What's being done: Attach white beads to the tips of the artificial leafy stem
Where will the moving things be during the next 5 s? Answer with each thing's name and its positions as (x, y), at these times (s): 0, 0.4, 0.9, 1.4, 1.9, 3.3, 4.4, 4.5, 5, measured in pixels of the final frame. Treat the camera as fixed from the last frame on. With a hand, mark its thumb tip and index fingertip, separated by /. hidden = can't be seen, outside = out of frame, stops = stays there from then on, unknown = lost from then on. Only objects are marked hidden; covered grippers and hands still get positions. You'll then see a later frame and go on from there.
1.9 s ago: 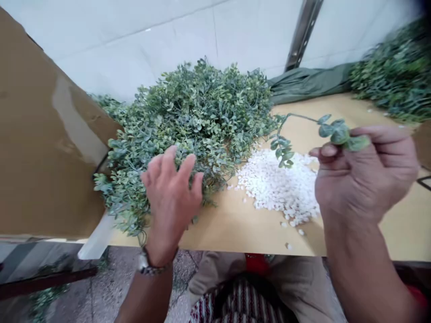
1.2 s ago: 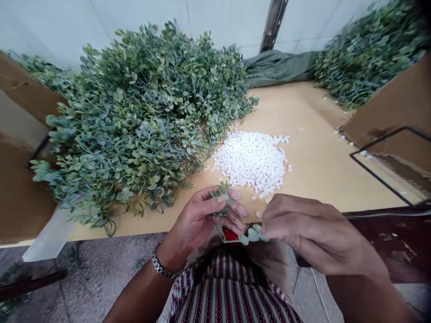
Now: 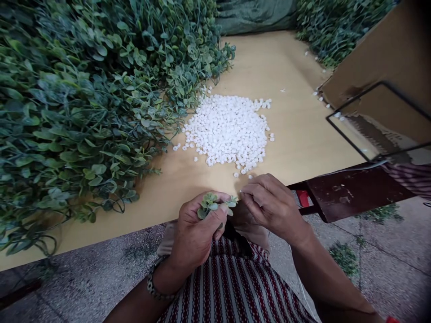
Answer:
artificial leafy stem: (215, 205) (219, 207) (225, 202) (226, 204) (225, 205) (232, 210) (232, 209) (231, 211) (239, 214)
small white bead: (247, 194) (252, 195) (252, 191) (249, 190) (248, 190) (252, 204) (254, 203) (255, 205) hidden
left hand: (233, 203)/(229, 204) (242, 203)/(235, 207) (246, 196)/(239, 200) (242, 198)/(237, 202) (241, 199)/(237, 202) (242, 207)/(247, 216) (247, 209)/(249, 213) (247, 211)/(247, 213) (251, 218)/(248, 220)
right hand: (247, 195)/(242, 199) (255, 195)/(256, 200) (254, 192)/(254, 197) (253, 190)/(254, 196) (252, 191)/(253, 196) (254, 208)/(251, 209) (258, 208)/(255, 201) (265, 204)/(261, 197) (264, 204)/(259, 199)

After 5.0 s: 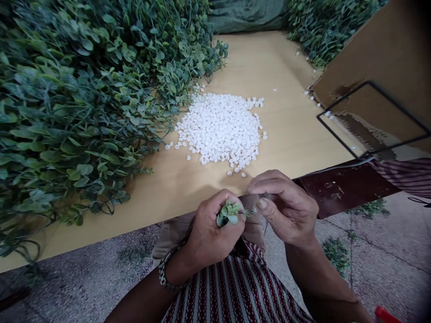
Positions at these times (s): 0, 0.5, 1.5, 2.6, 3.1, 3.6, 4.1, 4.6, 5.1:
artificial leafy stem: (231, 213) (233, 212) (222, 199) (231, 197) (230, 198) (230, 198) (231, 199) (228, 199) (238, 202)
small white bead: (243, 174) (243, 174) hidden (248, 187) (249, 187) (247, 188) (247, 190) (248, 189) hidden
left hand: (242, 216)/(239, 219) (247, 217)/(243, 213) (230, 191)/(226, 197) (238, 196)/(237, 207) (236, 196)/(238, 205) (235, 196)/(237, 205) (234, 199)/(240, 208) (237, 199)/(236, 190) (242, 200)/(243, 209)
right hand: (254, 202)/(249, 197) (245, 211)/(245, 212) (245, 175)/(241, 180) (248, 189)/(251, 194) (249, 189)/(250, 193) (249, 190)/(249, 192) (247, 195)/(245, 195) (250, 192)/(248, 193) (254, 193)/(251, 185)

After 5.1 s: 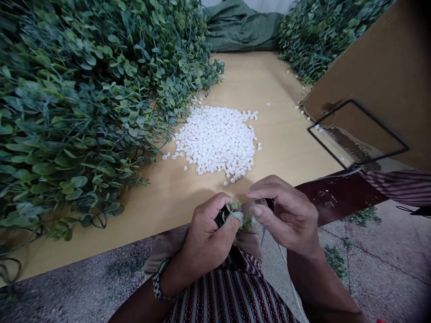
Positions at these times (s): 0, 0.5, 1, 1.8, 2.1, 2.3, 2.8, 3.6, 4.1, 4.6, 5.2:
artificial leafy stem: (236, 214) (236, 221) (217, 215) (231, 219) (231, 217) (230, 216) (225, 216) (222, 216) (222, 216) (223, 218) (230, 222)
small white bead: hidden hidden (236, 213) (252, 226) (248, 225) (247, 225) hidden hidden hidden hidden (241, 233)
small white bead: (226, 183) (226, 183) (229, 189) (237, 203) (236, 203) (236, 203) (234, 204) (233, 205) (232, 205) (232, 205) (235, 208)
left hand: (240, 212)/(241, 222) (235, 218)/(238, 228) (214, 207)/(219, 218) (230, 212)/(233, 222) (228, 210)/(232, 223) (229, 210)/(231, 223) (225, 211)/(230, 224) (224, 210)/(232, 221) (226, 209)/(233, 220) (225, 209)/(233, 219) (231, 210)/(238, 219)
right hand: (252, 206)/(248, 199) (242, 213)/(242, 218) (229, 184)/(227, 190) (241, 202)/(244, 210) (240, 203)/(240, 208) (240, 204)/(239, 209) (236, 208)/(233, 209) (237, 210)/(234, 211) (236, 210)/(232, 210) (236, 210)/(230, 210) (239, 214)/(234, 210)

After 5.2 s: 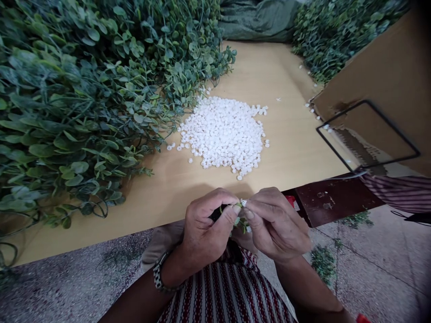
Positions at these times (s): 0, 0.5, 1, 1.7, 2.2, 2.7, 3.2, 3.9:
artificial leafy stem: (238, 217) (236, 215) (236, 218) (237, 229) (235, 229) (240, 226) (241, 225) (229, 234)
small white bead: (249, 229) hidden hidden (257, 229) (253, 230) (254, 228) (253, 226) (258, 246)
small white bead: (244, 204) (242, 203) (240, 202) (247, 213) (244, 211) hidden hidden (232, 206)
left hand: (239, 205)/(246, 215) (239, 206)/(246, 214) (237, 204)/(245, 215) (246, 214)/(249, 221) (242, 211)/(245, 218) (241, 209)/(245, 221) (242, 208)/(247, 222) (235, 210)/(232, 212)
right hand: (246, 210)/(243, 206) (242, 210)/(240, 209) (242, 213)/(237, 211) (253, 212)/(250, 210) (245, 211)/(246, 217) (243, 213)/(246, 213) (243, 211)/(244, 208) (239, 215)/(234, 205)

